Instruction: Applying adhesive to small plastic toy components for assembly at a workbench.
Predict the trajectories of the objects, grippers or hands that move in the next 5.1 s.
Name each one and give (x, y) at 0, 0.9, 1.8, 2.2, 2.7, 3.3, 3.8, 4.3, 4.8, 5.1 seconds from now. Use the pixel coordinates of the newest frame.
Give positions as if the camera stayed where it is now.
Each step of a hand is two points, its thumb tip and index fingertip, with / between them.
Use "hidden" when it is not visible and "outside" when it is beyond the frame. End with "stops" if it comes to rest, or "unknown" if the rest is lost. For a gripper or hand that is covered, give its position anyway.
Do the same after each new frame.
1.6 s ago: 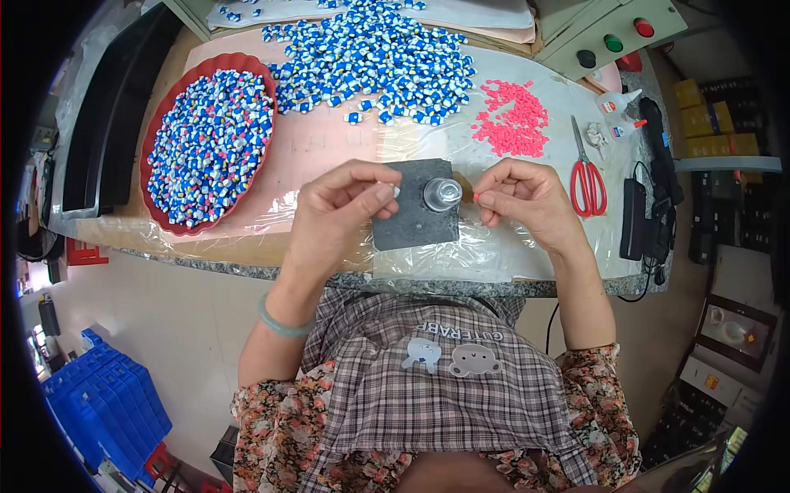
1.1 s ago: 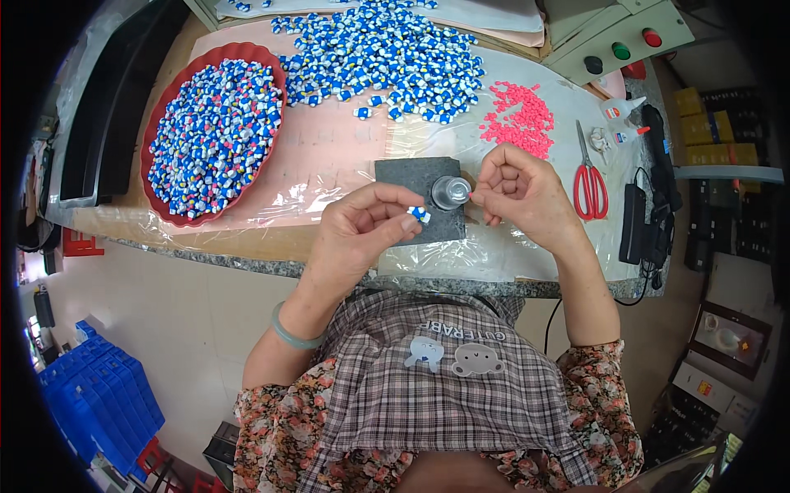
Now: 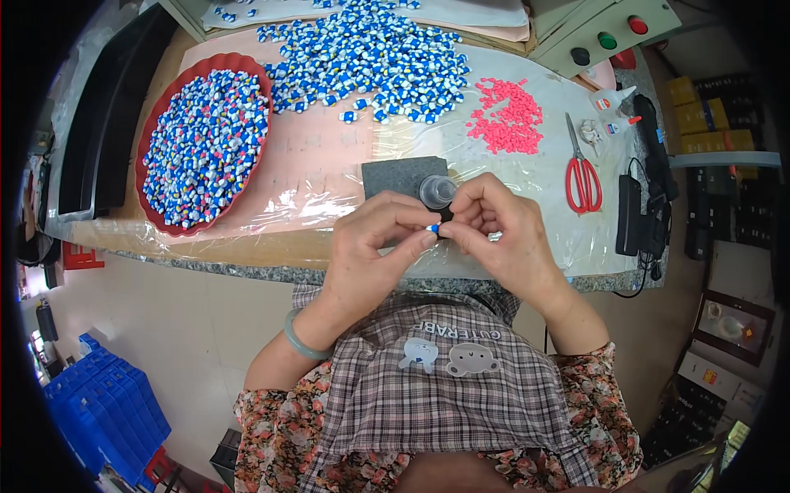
blue and white toy piece: (348, 117) (348, 117) (358, 144) (360, 174) (374, 189) (378, 194) (396, 202) (432, 218) (437, 226) (409, 220)
tiny pink plastic part: hidden hidden hidden (473, 189) (477, 184) (462, 192) (461, 197) (442, 218) (426, 219) (418, 220)
left hand: (429, 236)/(433, 219) (326, 152)/(333, 128) (350, 142)/(362, 133) (351, 173)/(364, 159) (363, 187)/(378, 173) (368, 192)/(383, 179) (388, 204)/(399, 187) (428, 224)/(433, 208) (431, 233)/(436, 219) (400, 227)/(405, 211)
right hand: (445, 228)/(463, 208) (501, 154)/(505, 151) (486, 181)/(478, 178) (486, 185)/(476, 183) (487, 183)/(478, 181) (466, 193)/(469, 181) (464, 199)/(474, 186) (446, 223)/(457, 207) (447, 227)/(459, 207) (459, 219)/(468, 206)

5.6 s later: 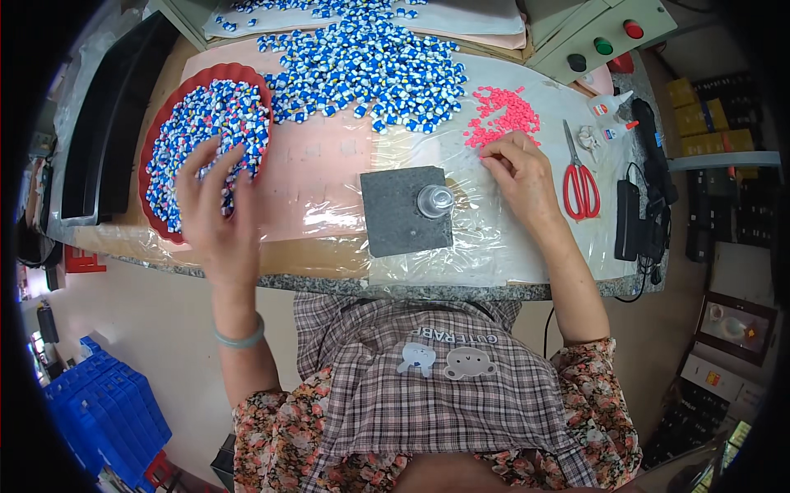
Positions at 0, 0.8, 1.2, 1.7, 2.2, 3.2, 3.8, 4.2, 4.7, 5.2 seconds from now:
blue and white toy piece: (379, 126) hidden hidden (368, 138) (358, 188) (430, 226) (426, 239) (198, 177) hidden hidden
tiny pink plastic part: hidden hidden (468, 184) (470, 199) (458, 201) (439, 228) (434, 238) (203, 172) hidden hidden
left hand: (237, 175)/(235, 149) (377, 134)/(384, 123) (381, 132)/(388, 123) (374, 147)/(378, 133) (365, 198)/(367, 182) (426, 234)/(428, 217) (423, 246)/(426, 231) (199, 184)/(191, 168) (375, 139)/(390, 126) (429, 133)/(432, 127)
right hand: (491, 161)/(490, 152) (486, 174)/(482, 168) (480, 185)/(476, 182) (477, 198)/(471, 191) (461, 207)/(472, 192) (441, 232)/(455, 213) (442, 236)/(455, 220) (499, 162)/(499, 155) (493, 172)/(492, 165) (483, 180)/(488, 177)

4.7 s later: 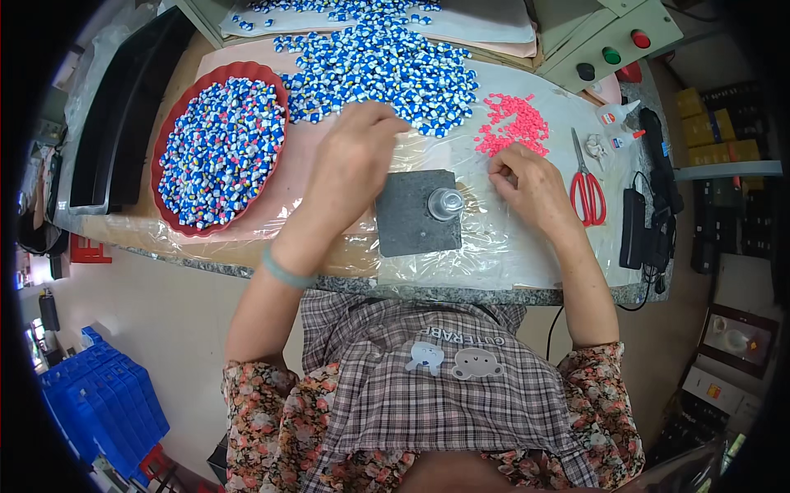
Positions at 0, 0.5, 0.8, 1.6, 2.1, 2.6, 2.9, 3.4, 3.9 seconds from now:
blue and white toy piece: hidden hidden hidden (392, 154) (410, 196) (445, 221) (446, 227) (424, 231) hidden
tiny pink plastic part: hidden hidden (486, 188) (468, 203) (466, 204) (454, 222) (454, 228) (433, 232) hidden
left hand: (388, 141)/(403, 129) (441, 137)/(444, 132) (438, 141)/(443, 136) (391, 163)/(401, 146) (406, 207)/(411, 184) (441, 230)/(443, 209) (442, 235)/(448, 218) (419, 239)/(425, 222) (234, 164)/(226, 140)
right hand: (502, 177)/(501, 170) (492, 185)/(497, 182) (490, 191)/(493, 187) (470, 208)/(482, 194) (467, 210)/(482, 194) (460, 230)/(475, 210) (456, 232)/(471, 214) (468, 220)/(480, 208) (485, 150)/(486, 142)

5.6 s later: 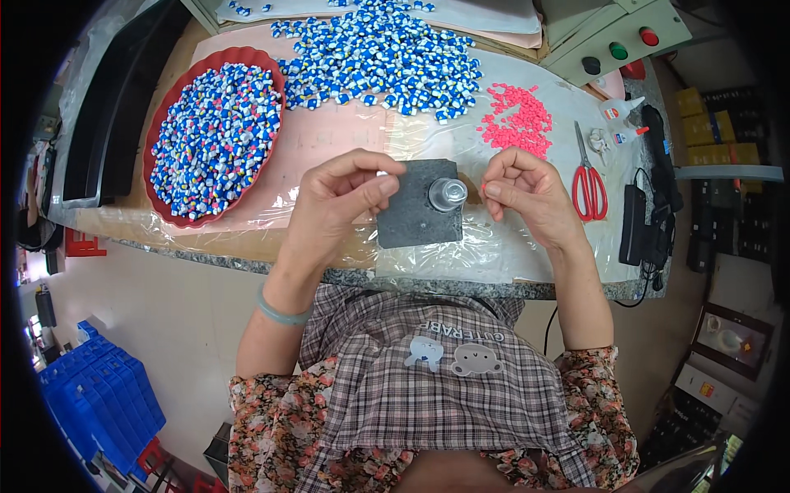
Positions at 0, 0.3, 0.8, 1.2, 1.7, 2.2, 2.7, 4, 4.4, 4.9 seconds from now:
blue and white toy piece: (383, 175) (397, 197) (405, 208) (415, 210) (446, 217) (450, 226) (429, 230) hidden hidden hidden
tiny pink plastic part: hidden (472, 192) (469, 196) (467, 197) (456, 218) (447, 226) (438, 233) hidden hidden hidden
blue and white toy piece: (442, 117) (442, 117) (442, 117) (442, 117) (442, 117) (442, 117) (442, 117) hidden hidden (395, 143)
left hand: (393, 183)/(397, 161) (394, 200)/(405, 182) (400, 213)/(409, 193) (411, 217)/(419, 195) (442, 225)/(447, 203) (446, 232)/(454, 214) (422, 238)/(427, 217) (433, 121)/(446, 116) (436, 123)/(446, 117) (396, 150)/(404, 133)
right hand: (489, 187)/(484, 180) (481, 192)/(478, 185) (472, 195)/(483, 179) (471, 197)/(485, 181) (463, 217)/(476, 198) (462, 225)/(475, 207) (467, 235)/(479, 222) (505, 184)/(505, 182) (494, 189)/(494, 189) (490, 190)/(487, 188)

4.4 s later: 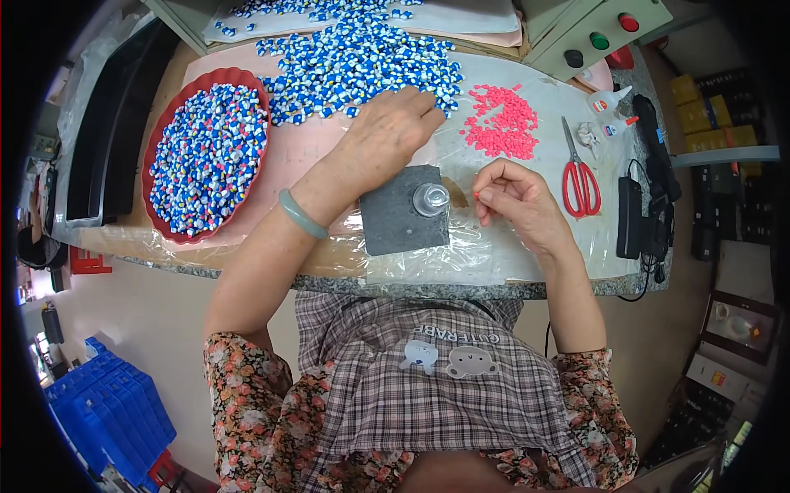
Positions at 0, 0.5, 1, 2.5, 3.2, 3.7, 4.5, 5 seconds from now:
blue and white toy piece: hidden (377, 152) (371, 182) (430, 222) (325, 191) hidden hidden hidden
tiny pink plastic part: (476, 194) (471, 194) (464, 198) (438, 221) (334, 189) hidden hidden hidden
left hand: (419, 130)/(429, 123) (379, 159)/(386, 142) (373, 195)/(377, 180) (429, 231)/(428, 216) (325, 201)/(323, 185) (275, 159)/(274, 138) (385, 125)/(395, 117) (385, 133)/(386, 119)
right hand: (480, 191)/(479, 191) (475, 192)/(472, 191) (468, 195)/(476, 188) (443, 220)/(458, 207) (499, 165)/(503, 161) (500, 157)/(499, 151) (478, 177)/(478, 174) (471, 194)/(470, 188)

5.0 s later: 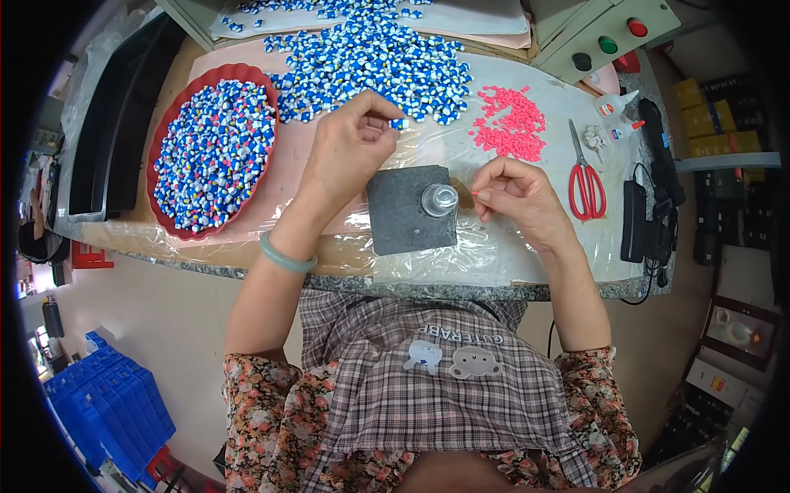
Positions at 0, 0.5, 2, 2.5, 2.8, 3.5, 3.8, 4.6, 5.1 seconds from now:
blue and white toy piece: (397, 123) (391, 176) (443, 210) (444, 214) (440, 213) (397, 197) (221, 167) hidden hidden
tiny pink plastic part: (475, 194) (468, 197) (457, 211) (452, 214) (449, 212) (403, 199) hidden hidden hidden
left hand: (394, 133)/(395, 118) (388, 189)/(394, 164) (438, 222)/(441, 197) (445, 225)/(445, 204) (439, 222)/(440, 207) (389, 203)/(393, 188) (225, 176)/(221, 161) (426, 119)/(445, 110) (439, 123)/(453, 116)
right hand: (479, 195)/(478, 189) (471, 200)/(477, 191) (463, 213)/(482, 198) (454, 214)/(473, 201) (454, 213)/(472, 200) (546, 162)/(528, 175) (525, 165)/(528, 160) (531, 151)/(524, 139) (525, 169)/(526, 162)

